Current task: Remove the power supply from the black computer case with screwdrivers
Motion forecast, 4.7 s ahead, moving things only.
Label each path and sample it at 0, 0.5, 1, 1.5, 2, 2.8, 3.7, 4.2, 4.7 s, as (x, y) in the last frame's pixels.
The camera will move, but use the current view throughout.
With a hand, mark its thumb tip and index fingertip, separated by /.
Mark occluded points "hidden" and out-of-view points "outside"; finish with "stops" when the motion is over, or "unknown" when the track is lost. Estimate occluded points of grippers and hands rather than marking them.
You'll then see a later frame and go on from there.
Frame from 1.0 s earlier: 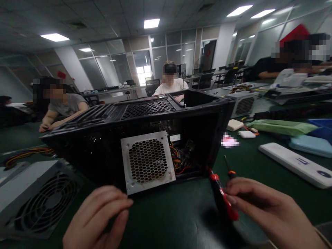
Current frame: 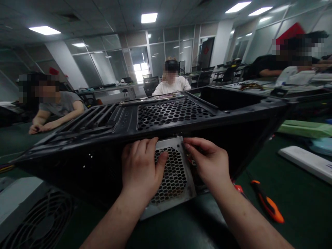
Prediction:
red and black screwdriver: (238, 188) (238, 188) (238, 188) (238, 188) (238, 188) (238, 188) outside (317, 223) (258, 172)
right hand: (185, 143)/(181, 141) (179, 145)/(177, 146) (180, 146)/(173, 149) (177, 145)/(178, 145) (173, 144)/(187, 142) (216, 214)/(223, 216) outside unknown

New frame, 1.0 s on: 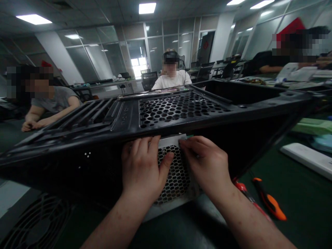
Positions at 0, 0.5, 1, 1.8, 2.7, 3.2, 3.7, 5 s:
red and black screwdriver: (246, 194) (246, 194) (246, 194) (246, 194) outside outside (280, 175) (260, 165)
right hand: (184, 145)/(176, 147) (181, 143)/(182, 143) (177, 142)/(191, 140) (228, 220)/(236, 222) outside unknown

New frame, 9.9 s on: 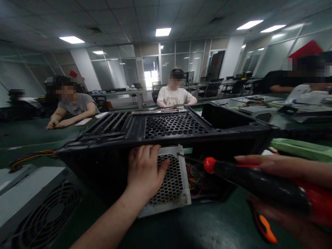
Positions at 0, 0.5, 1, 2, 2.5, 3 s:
red and black screwdriver: hidden hidden hidden (256, 187) (269, 173) (247, 190)

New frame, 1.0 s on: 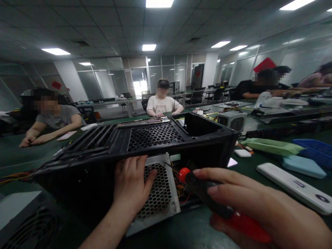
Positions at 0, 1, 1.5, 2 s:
red and black screwdriver: hidden (216, 185) (223, 172) (211, 189)

